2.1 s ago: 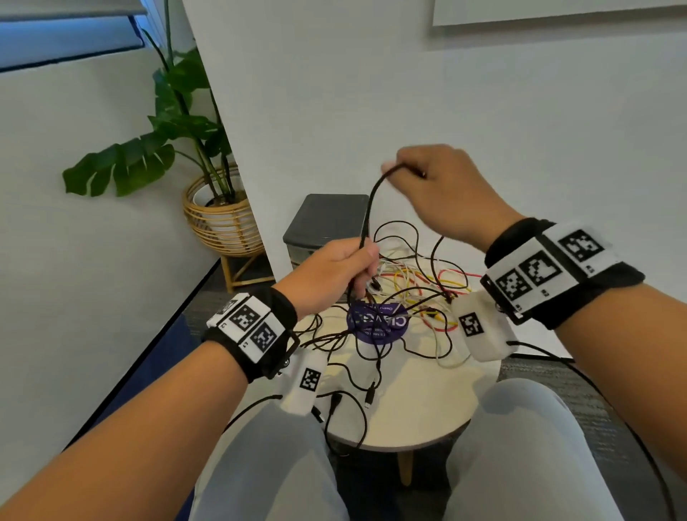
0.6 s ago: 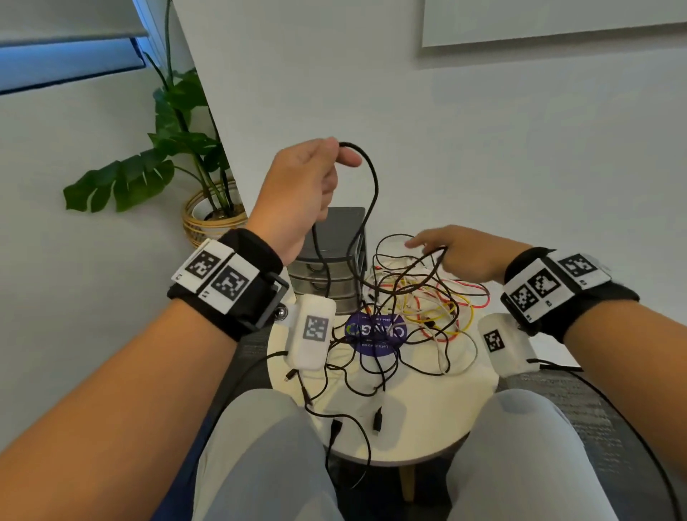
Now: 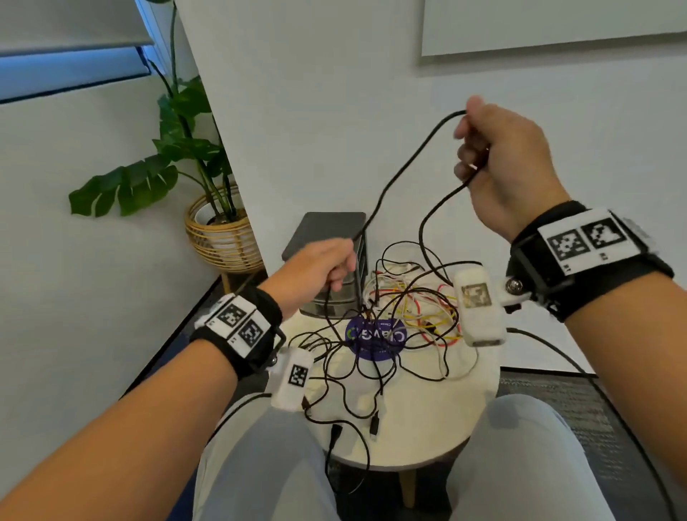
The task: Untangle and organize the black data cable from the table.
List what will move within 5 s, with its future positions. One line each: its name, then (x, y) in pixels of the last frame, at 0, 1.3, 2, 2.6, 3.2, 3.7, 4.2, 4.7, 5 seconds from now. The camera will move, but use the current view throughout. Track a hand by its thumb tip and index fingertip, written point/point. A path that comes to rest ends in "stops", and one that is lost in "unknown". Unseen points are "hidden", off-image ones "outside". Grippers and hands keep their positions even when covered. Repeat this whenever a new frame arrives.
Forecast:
thick black data cable: (408, 165) (371, 187) (417, 189) (384, 310) (366, 313) (354, 237) (366, 284) stops
thin black USB cable: (406, 243) (406, 243) (406, 243) (406, 243) hidden hidden hidden (393, 281) (401, 271)
left hand: (346, 242)/(351, 269) (360, 168)/(363, 204) (330, 238)/(348, 265) (372, 303)/(376, 329) (351, 307)/(360, 324) (345, 271)/(347, 257) (357, 286)/(355, 299) (350, 287)/(350, 301) (353, 292)/(354, 305)
right hand: (469, 106)/(464, 128) (364, 198)/(366, 201) (472, 210)/(464, 231) (410, 309)/(415, 309) (385, 294)/(390, 300) (378, 244)/(381, 252) (381, 293)/(361, 281) (404, 282)/(404, 281) (399, 275)/(401, 271)

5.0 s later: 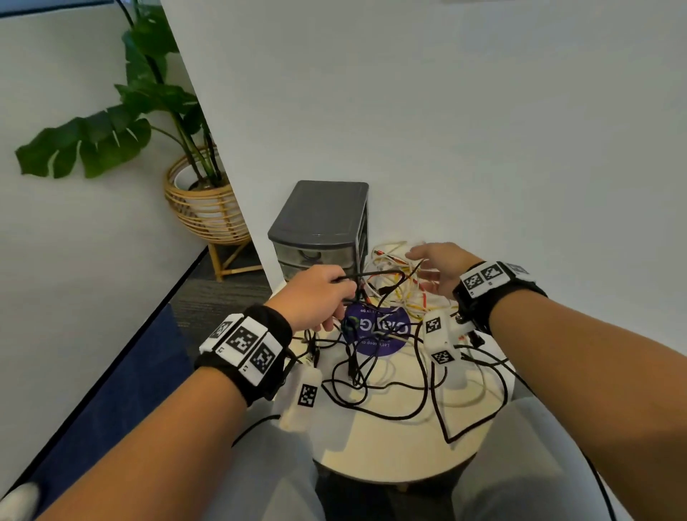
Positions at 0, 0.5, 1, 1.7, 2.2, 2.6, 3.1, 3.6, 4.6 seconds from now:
thick black data cable: (374, 274) (386, 269) (417, 396) (417, 396) (417, 396) (417, 396) (417, 396) (417, 396) (379, 296)
thin black USB cable: (416, 266) (440, 179) (370, 20) (419, 88) (474, 14) (532, 14) (487, 85) (432, 195) (389, 218)
left hand: (353, 282)/(353, 297) (330, 249)/(343, 257) (404, 147)/(395, 158) (398, 44)/(392, 44) outside/(413, 3) outside (373, 86)/(390, 117) (388, 238)/(384, 239) (356, 270)/(338, 273)
right hand: (406, 259)/(407, 254) (439, 171)/(432, 156) outside (396, 258)/(394, 229) (398, 235)/(404, 221) (378, 263)/(377, 286) (462, 218)/(460, 241) (446, 290)/(438, 286) (444, 280)/(426, 268)

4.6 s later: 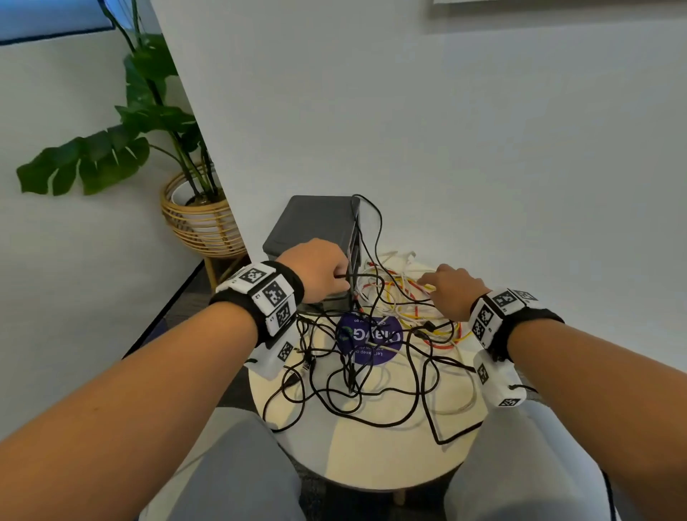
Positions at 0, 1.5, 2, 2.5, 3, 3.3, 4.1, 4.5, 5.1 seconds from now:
thick black data cable: (370, 306) (352, 144) (350, 179) (266, 90) (367, 212) (339, 158) (301, 155) (244, 136) (324, 124)
thin black USB cable: (380, 231) (373, 230) (373, 230) (373, 230) (373, 230) (373, 230) (379, 214) (423, 243) (439, 324)
left hand: (348, 281)/(331, 284) (303, 146)/(309, 158) (344, 201)/(347, 248) outside/(288, 39) (367, 240)/(385, 230) (349, 110)/(352, 167) (328, 118)/(308, 162) (290, 104)/(259, 148) (329, 87)/(348, 131)
right hand: (434, 289)/(417, 278) (373, 197)/(367, 238) (416, 85)/(387, 90) (343, 324)/(354, 342) (403, 73)/(393, 99) (365, 194)/(361, 160) (394, 209)/(383, 241) (443, 249)/(438, 263) (434, 278)/(408, 257)

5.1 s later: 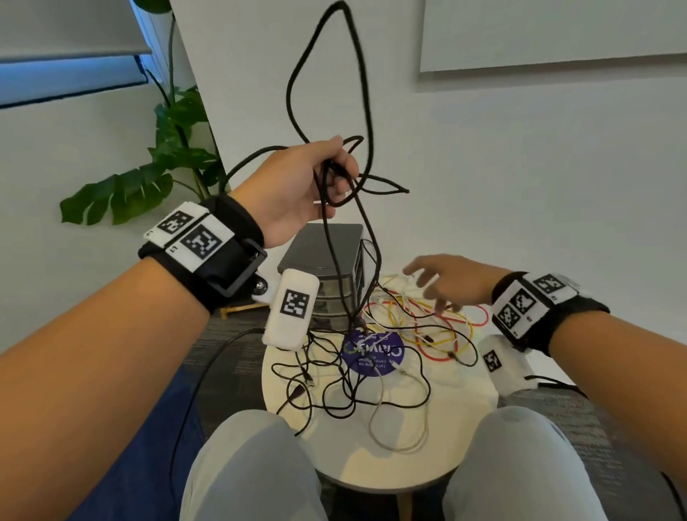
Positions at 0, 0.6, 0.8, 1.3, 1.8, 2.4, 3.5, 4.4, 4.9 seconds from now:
thick black data cable: (338, 172) (323, 164) (318, 156) (357, 218) (417, 231) (410, 284) (400, 294) (365, 312) (365, 312)
tangled thin black cable: (327, 381) (327, 381) (327, 381) (327, 381) (327, 381) (327, 381) (327, 381) (318, 369) (322, 372)
white cable: (398, 428) (398, 428) (398, 428) (398, 428) (398, 428) (398, 428) (398, 428) (387, 422) (388, 379)
left hand: (339, 142)/(353, 173) (322, 140)/(349, 159) (310, 133)/(337, 150) (357, 214)/(347, 240) (400, 240)/(393, 238) (370, 250)/(373, 251) (386, 272)/(389, 279) (358, 378)/(370, 345) (369, 351)/(372, 361)
right hand: (428, 292)/(406, 275) (393, 227)/(379, 255) (357, 257)/(330, 261) (425, 214)/(388, 222) (441, 233)/(431, 224) (436, 304)/(447, 291) (426, 313)/(440, 297) (369, 375)/(373, 380) (383, 331)/(382, 338)

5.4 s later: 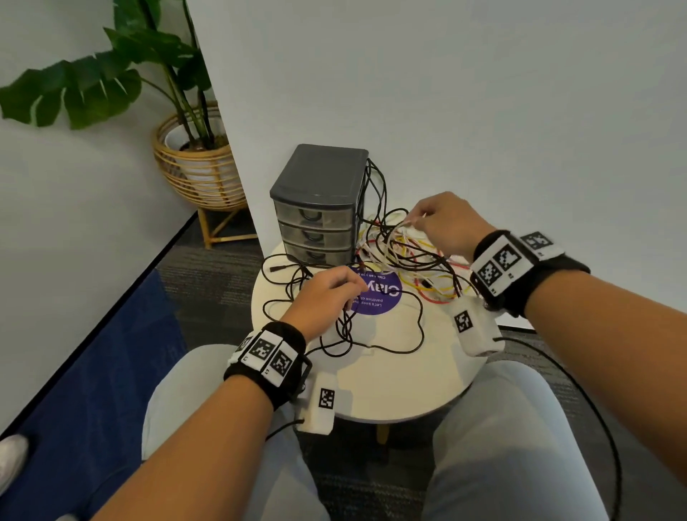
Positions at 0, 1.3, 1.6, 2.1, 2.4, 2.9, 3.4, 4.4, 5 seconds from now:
tangled thin black cable: (327, 306) (349, 264) (348, 230) (315, 205) (308, 199) (315, 186) (334, 200) (349, 225) (339, 222)
white cable: (392, 242) hidden hidden (426, 376) stops
left hand: (357, 284)/(366, 293) (339, 252)/(355, 230) (357, 245)/(358, 212) (332, 170)/(340, 184) (301, 132)/(323, 153) (295, 128)/(332, 157) (312, 169)/(347, 168) (341, 206)/(344, 229) (343, 187)/(355, 201)
right hand: (412, 214)/(405, 226) (375, 232)/(363, 250) (369, 200)/(347, 219) (359, 269)/(353, 266) (369, 293)/(361, 287) (356, 215)/(340, 239) (384, 177)/(383, 199) (386, 207)/(393, 233) (328, 241)/(352, 247)

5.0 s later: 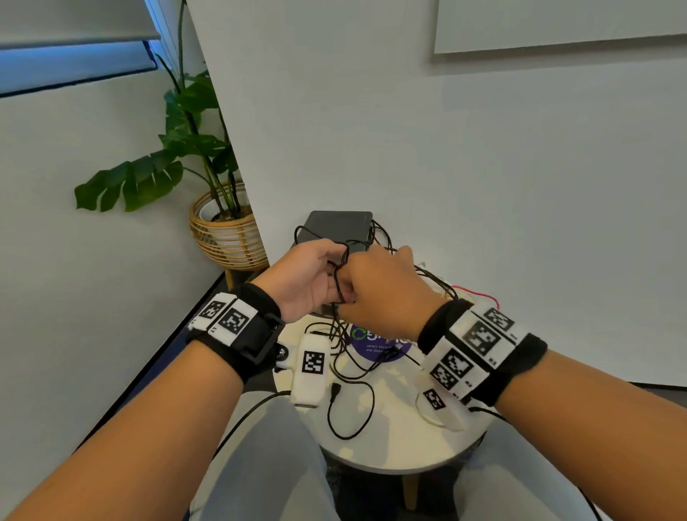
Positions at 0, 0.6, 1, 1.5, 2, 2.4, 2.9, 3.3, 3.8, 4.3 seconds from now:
tangled thin black cable: (341, 279) (336, 268) (345, 273) (359, 270) (354, 275) (341, 268) (353, 267) (370, 270) (364, 290) (355, 288)
left hand: (345, 249)/(356, 260) (339, 263)/(339, 280) (333, 282)/(358, 283) (352, 291)/(335, 294) (367, 264)/(368, 264) (354, 258)/(358, 274) (358, 269)/(369, 267) (372, 260)/(383, 287) (363, 276)/(365, 288) (351, 269)/(371, 284)
right hand: (334, 296)/(354, 300) (363, 155)/(374, 173) (397, 162)/(392, 174) (420, 159)/(415, 166) (354, 264)/(359, 257) (391, 183)/(401, 213) (408, 147)/(410, 179) (423, 139)/(416, 160) (378, 239)/(389, 242) (375, 225)/(386, 239)

